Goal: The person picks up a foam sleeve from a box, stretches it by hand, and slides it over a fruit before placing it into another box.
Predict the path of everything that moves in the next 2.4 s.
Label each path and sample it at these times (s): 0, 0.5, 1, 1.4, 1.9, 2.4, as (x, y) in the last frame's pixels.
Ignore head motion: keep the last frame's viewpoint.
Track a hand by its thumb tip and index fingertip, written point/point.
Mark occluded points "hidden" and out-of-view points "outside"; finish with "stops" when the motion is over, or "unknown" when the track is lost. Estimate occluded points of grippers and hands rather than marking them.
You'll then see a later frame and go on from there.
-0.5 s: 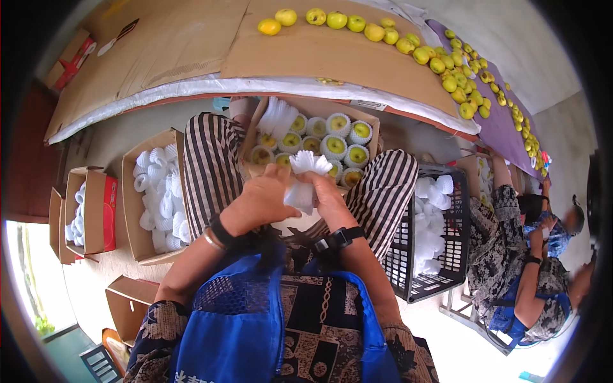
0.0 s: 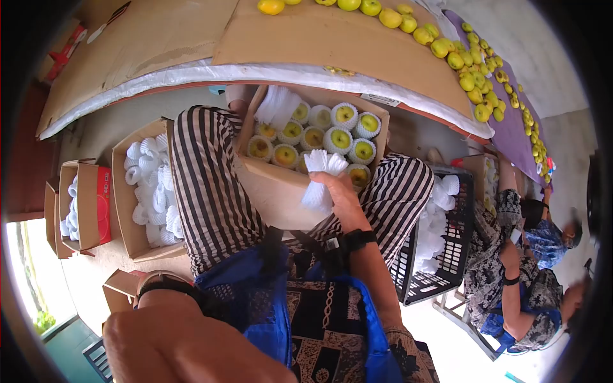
stack of white foam sleeves: (322, 177) (371, 131) (368, 131) (369, 129) (372, 128) (376, 129)
left hand: outside (235, 336)/(216, 332) (312, 237)/(300, 246) (286, 127)/(269, 107) (294, 115)/(272, 88) (279, 107)/(273, 92)
right hand: (314, 173)/(316, 165) (362, 130)/(383, 130) (366, 115)/(391, 130) (367, 125)/(392, 126) (381, 110)/(393, 113) (390, 109)/(401, 113)

